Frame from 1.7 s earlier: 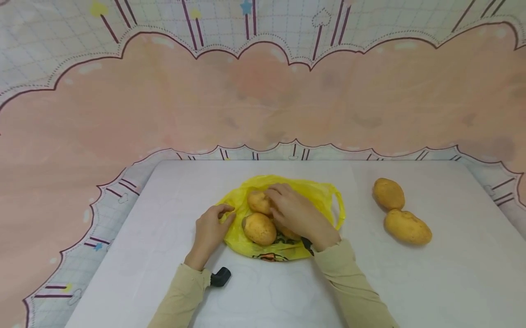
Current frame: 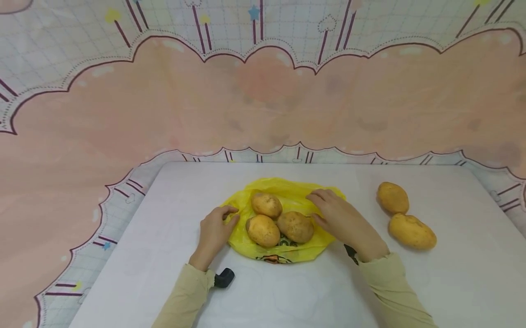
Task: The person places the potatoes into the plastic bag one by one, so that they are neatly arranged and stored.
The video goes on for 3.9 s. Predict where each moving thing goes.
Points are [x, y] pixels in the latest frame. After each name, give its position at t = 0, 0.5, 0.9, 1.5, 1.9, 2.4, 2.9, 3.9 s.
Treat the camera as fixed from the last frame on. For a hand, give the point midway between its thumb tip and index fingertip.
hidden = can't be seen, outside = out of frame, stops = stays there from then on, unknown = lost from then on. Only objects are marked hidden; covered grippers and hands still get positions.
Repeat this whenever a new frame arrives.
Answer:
right hand: [305, 207] [318, 207] [327, 207] [342, 210] [351, 210] [365, 213] [375, 216] [385, 225]

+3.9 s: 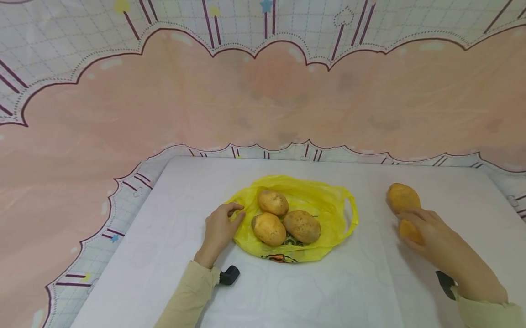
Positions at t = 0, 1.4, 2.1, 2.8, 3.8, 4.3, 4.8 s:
long yellow potato: [420, 234] [420, 234] [420, 229] [408, 216] [379, 208] [371, 204] [364, 200]
right hand: [394, 229] [401, 229] [403, 225] [395, 214] [364, 207] [357, 203] [349, 199]

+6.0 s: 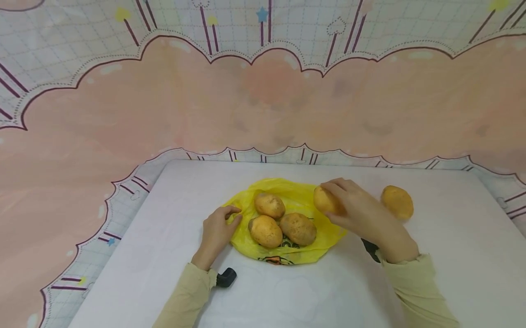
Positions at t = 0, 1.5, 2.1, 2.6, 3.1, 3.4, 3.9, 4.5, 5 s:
long yellow potato: [332, 201] [307, 200] [305, 200] stops
right hand: [318, 201] [292, 200] [290, 198] [291, 199] [291, 200] [291, 201] [300, 200] [313, 200] [325, 201]

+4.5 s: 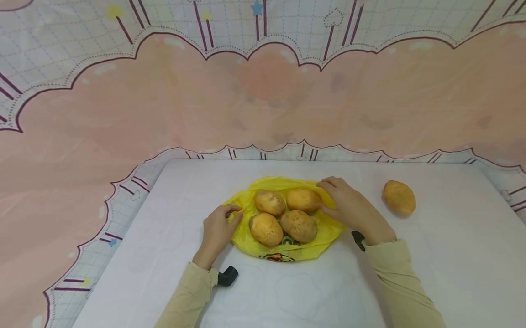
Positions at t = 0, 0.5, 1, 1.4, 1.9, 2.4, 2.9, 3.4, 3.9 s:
right hand: [313, 197] [325, 197] [335, 197] [344, 195] [357, 194] [370, 191] [377, 191] [383, 193] [385, 193]

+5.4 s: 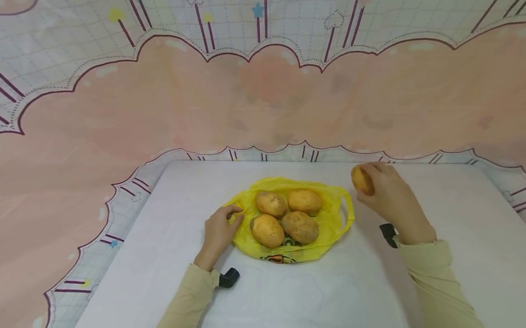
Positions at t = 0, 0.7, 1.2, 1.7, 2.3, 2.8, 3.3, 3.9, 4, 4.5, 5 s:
oval golden potato: [366, 181] [343, 182] [332, 184] [323, 187] [307, 194] [295, 201] [289, 203] [289, 202] [288, 203] [288, 202] hidden
right hand: [354, 180] [334, 181] [324, 184] [312, 188] [297, 195] [284, 200] [277, 204] stops

